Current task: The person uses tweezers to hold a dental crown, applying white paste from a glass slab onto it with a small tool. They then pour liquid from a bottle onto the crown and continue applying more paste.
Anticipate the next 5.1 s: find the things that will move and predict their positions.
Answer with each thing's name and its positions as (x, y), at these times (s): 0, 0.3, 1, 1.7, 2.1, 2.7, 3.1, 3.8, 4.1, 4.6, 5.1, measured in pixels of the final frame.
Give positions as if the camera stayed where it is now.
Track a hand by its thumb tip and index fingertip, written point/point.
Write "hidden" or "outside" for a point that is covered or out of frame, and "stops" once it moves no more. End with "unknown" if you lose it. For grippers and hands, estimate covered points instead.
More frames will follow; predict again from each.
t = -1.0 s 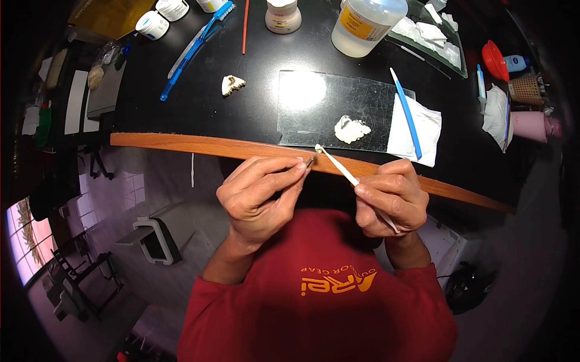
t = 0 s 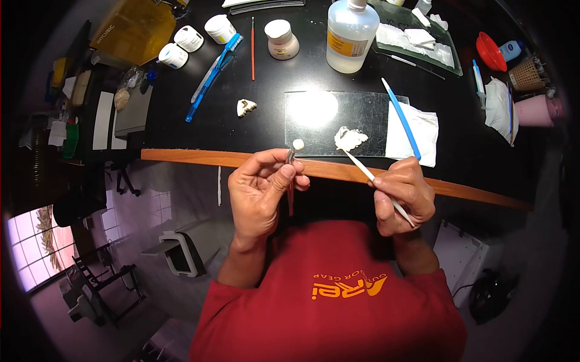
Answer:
white dental applicator tool: (377, 183) (373, 182) (363, 193) (351, 194) (350, 195) (351, 191) (353, 191) (381, 171) (383, 174) (356, 190) (350, 191)
small white dental crown: (298, 144) (299, 141) (303, 170) stops
left hand: (288, 166)/(289, 152) (283, 166)/(291, 151) (296, 185)/(290, 175) stops
right hand: (381, 191)/(377, 185) (376, 189)/(372, 183) (359, 212)/(364, 195) (345, 212)/(349, 197) (346, 207)/(348, 197) (346, 205)/(350, 193) (346, 215)/(353, 194) (380, 176)/(376, 167) (382, 176)/(377, 169) (351, 204)/(356, 192) (344, 208)/(350, 193)

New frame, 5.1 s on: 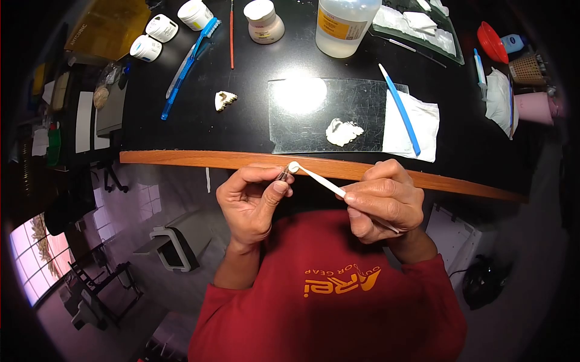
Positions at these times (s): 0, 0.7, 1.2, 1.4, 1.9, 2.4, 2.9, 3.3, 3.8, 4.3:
white dental applicator tool: (346, 196) (350, 193) (352, 194) (353, 194) (356, 188) (372, 183) (377, 185) (386, 183) (390, 169) (327, 251)
metal tweezers: (282, 177) (282, 177) (283, 177) (282, 177) (294, 167) (271, 153) (277, 176) (273, 185) (277, 194) (298, 186)
small white dental crown: (293, 166) (294, 166) (294, 167) (294, 166) (305, 151) (283, 132) (280, 122) (279, 143) (273, 146) (280, 124)
right hand: (339, 215)/(346, 199) (343, 210)/(351, 196) (344, 216)/(352, 197) (346, 209)/(354, 195) (358, 192)/(354, 188) (374, 189)/(371, 184) (378, 188)/(376, 185) (383, 186)/(383, 181) (378, 199)/(379, 175) (311, 253)/(315, 259)

